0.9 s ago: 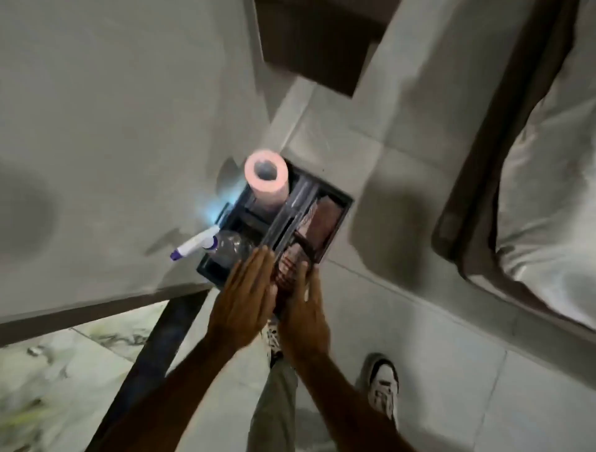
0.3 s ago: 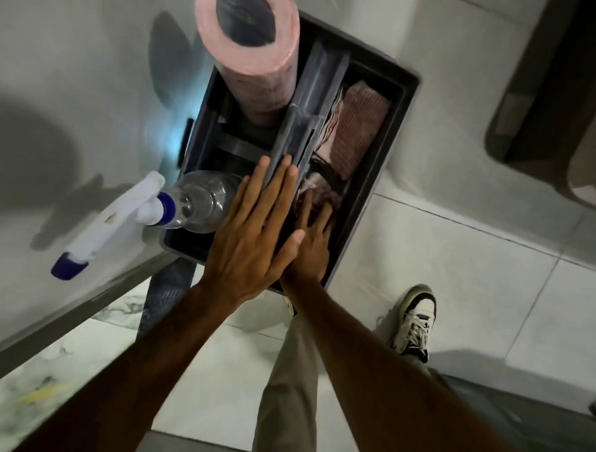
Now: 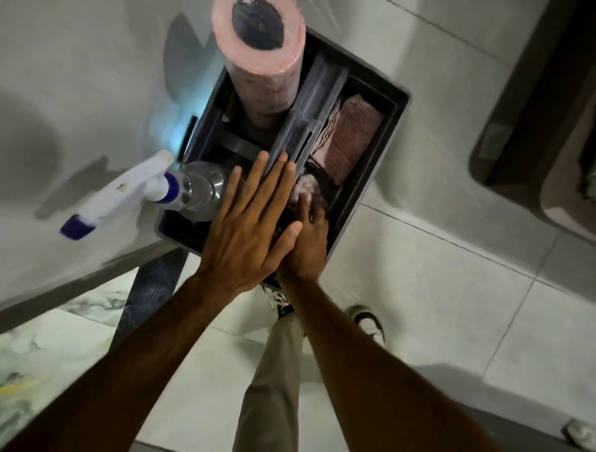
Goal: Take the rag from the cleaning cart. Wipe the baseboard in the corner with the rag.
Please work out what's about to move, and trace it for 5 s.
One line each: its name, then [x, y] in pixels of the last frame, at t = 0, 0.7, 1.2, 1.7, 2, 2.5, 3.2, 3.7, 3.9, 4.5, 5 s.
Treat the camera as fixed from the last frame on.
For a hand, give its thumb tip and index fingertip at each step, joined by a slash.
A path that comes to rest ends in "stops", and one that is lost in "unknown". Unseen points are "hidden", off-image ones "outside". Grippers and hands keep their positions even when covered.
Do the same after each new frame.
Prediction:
red and white striped rag: [307, 189] [173, 440] [97, 388] [165, 284] [136, 270] [135, 276] [165, 274] [162, 302] [135, 295] [111, 337] [113, 343]
left hand: [297, 218]/[287, 164] outside outside [191, 343]/[175, 332] [190, 342]/[173, 332] [189, 342]/[171, 333] [186, 342]/[167, 335] [187, 347]/[165, 344] [184, 350]/[163, 350] [178, 375]/[157, 381] [175, 385]/[155, 391]
right hand: [280, 219]/[307, 188] outside/[162, 414] [79, 404]/[105, 383] [162, 292]/[158, 279] [139, 285]/[130, 269] [144, 290]/[128, 277] [175, 289]/[160, 277] [174, 314]/[156, 308] [143, 310]/[126, 297] [124, 349]/[107, 337] [124, 357]/[106, 348]

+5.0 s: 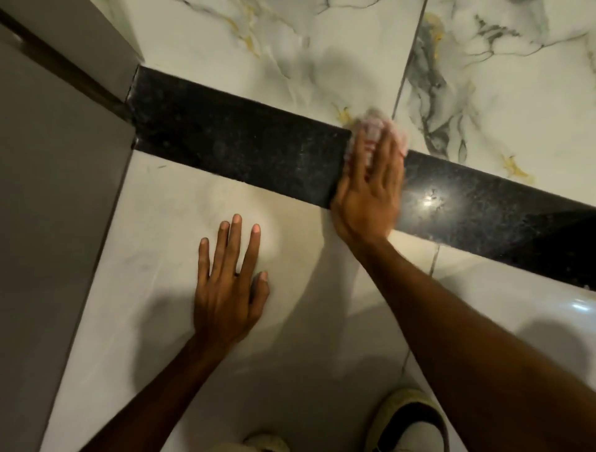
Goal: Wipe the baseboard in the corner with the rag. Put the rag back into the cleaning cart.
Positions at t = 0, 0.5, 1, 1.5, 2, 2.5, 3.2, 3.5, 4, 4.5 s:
red and white striped rag: [375, 142] [353, 144] [311, 123] [260, 104] [314, 145] [471, 189] [576, 224] outside outside hidden
left hand: [259, 268]/[248, 228] [262, 266]/[248, 226] [220, 256]/[205, 219] [216, 254]/[196, 217] [237, 259]/[220, 223] [334, 296]/[334, 251] [401, 293]/[407, 248] [401, 294]/[410, 248] outside/[585, 341] unknown
right hand: [343, 166]/[367, 128] [324, 170]/[343, 130] [289, 147]/[306, 107] [244, 135]/[250, 92] [294, 179]/[303, 136] [438, 205]/[471, 174] [541, 238]/[580, 216] [565, 256]/outside outside unknown

